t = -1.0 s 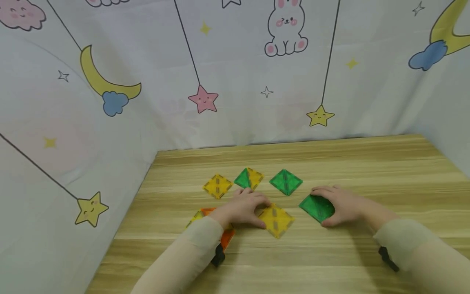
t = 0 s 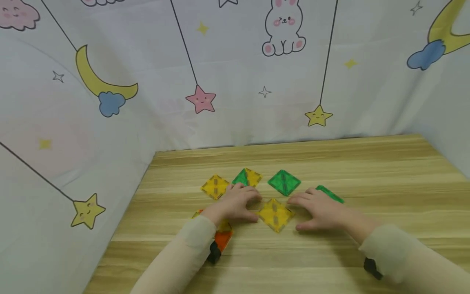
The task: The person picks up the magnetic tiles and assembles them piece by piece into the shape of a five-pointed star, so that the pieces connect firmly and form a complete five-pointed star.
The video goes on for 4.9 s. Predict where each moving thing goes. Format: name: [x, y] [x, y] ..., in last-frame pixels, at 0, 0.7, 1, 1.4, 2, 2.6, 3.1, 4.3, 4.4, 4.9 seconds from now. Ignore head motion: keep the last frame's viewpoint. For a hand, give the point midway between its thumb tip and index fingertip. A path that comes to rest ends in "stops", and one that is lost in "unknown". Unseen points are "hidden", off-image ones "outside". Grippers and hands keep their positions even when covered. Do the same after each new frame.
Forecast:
yellow diamond magnetic tile pair: [275, 215] [270, 209] [269, 209] [270, 208] [268, 205] stops
orange and yellow magnetic tile assembly: [217, 234] [208, 232] [207, 232] [209, 233] [228, 240] [249, 246] [265, 248] [289, 250] stops
left hand: [256, 208] [215, 215] [207, 218] [204, 221] [220, 228] [241, 233] [257, 235] [280, 238] [281, 237] [263, 239]
right hand: [287, 212] [270, 209] [271, 210] [274, 211] [269, 208] [269, 236] [280, 240] [303, 244] [304, 244] [310, 245]

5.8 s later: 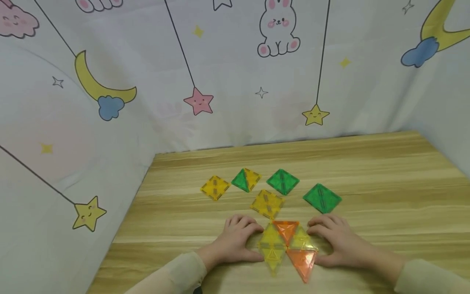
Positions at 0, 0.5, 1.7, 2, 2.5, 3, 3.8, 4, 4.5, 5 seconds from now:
left hand: [259, 242] [259, 241] [259, 241] [259, 242] [260, 241] [267, 238] [272, 238] [273, 237] [274, 231] [266, 227]
right hand: [303, 245] [302, 243] [296, 236] [289, 228] [276, 225] [279, 228] [280, 228] [280, 228] [277, 227] [281, 229]

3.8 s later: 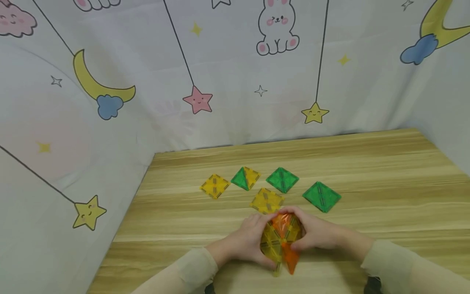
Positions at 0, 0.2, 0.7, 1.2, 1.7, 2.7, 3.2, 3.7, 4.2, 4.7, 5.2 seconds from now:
left hand: [272, 236] [272, 235] [274, 229] [266, 226] [267, 221] [264, 219] [262, 219] [260, 218] [260, 218] [263, 219] [268, 219]
right hand: [279, 226] [279, 226] [276, 225] [280, 227] [282, 225] [285, 226] [288, 224] [291, 221] [289, 230] [289, 227] [285, 227]

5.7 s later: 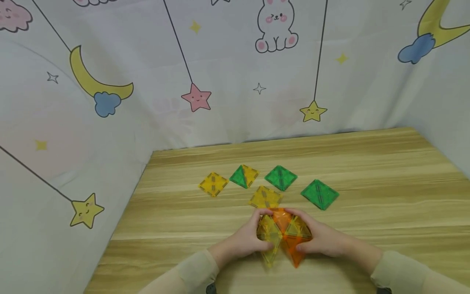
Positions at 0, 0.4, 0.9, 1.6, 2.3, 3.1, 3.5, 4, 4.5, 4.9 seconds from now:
orange and yellow magnetic tile assembly: [283, 234] [283, 234] [284, 233] [281, 234] [282, 237] [281, 240] [281, 241] [281, 244] stops
left hand: [269, 227] [270, 225] [272, 225] [271, 227] [272, 231] [271, 235] [270, 236] [270, 237] [255, 209] [252, 200]
right hand: [284, 226] [283, 225] [281, 225] [278, 226] [278, 231] [278, 235] [278, 238] [279, 239] [277, 209] [273, 200]

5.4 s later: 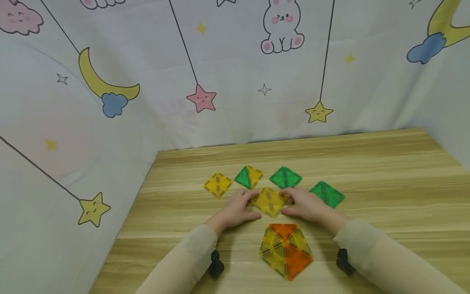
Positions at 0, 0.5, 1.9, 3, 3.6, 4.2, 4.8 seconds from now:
yellow diamond magnetic tile pair: [269, 202] [268, 203] [272, 200] [280, 212] [282, 219] stops
left hand: [256, 202] [256, 201] [258, 194] [266, 204] [269, 211] stops
right hand: [275, 200] [273, 201] [276, 192] [285, 204] [285, 209] stops

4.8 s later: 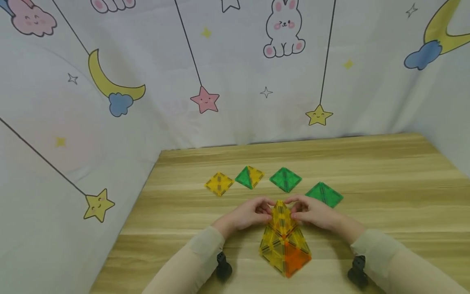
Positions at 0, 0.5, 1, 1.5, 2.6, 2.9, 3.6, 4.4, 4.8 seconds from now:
yellow diamond magnetic tile pair: [219, 183] [219, 183] [221, 183] [222, 189] [226, 202] [229, 204] [233, 209] stops
left hand: [269, 210] [241, 196] [222, 189] [217, 194] [218, 200] [222, 204] [224, 208] stops
right hand: [283, 208] [282, 208] [283, 208] [282, 206] [262, 191] [257, 194] [239, 198] [239, 203] [239, 204]

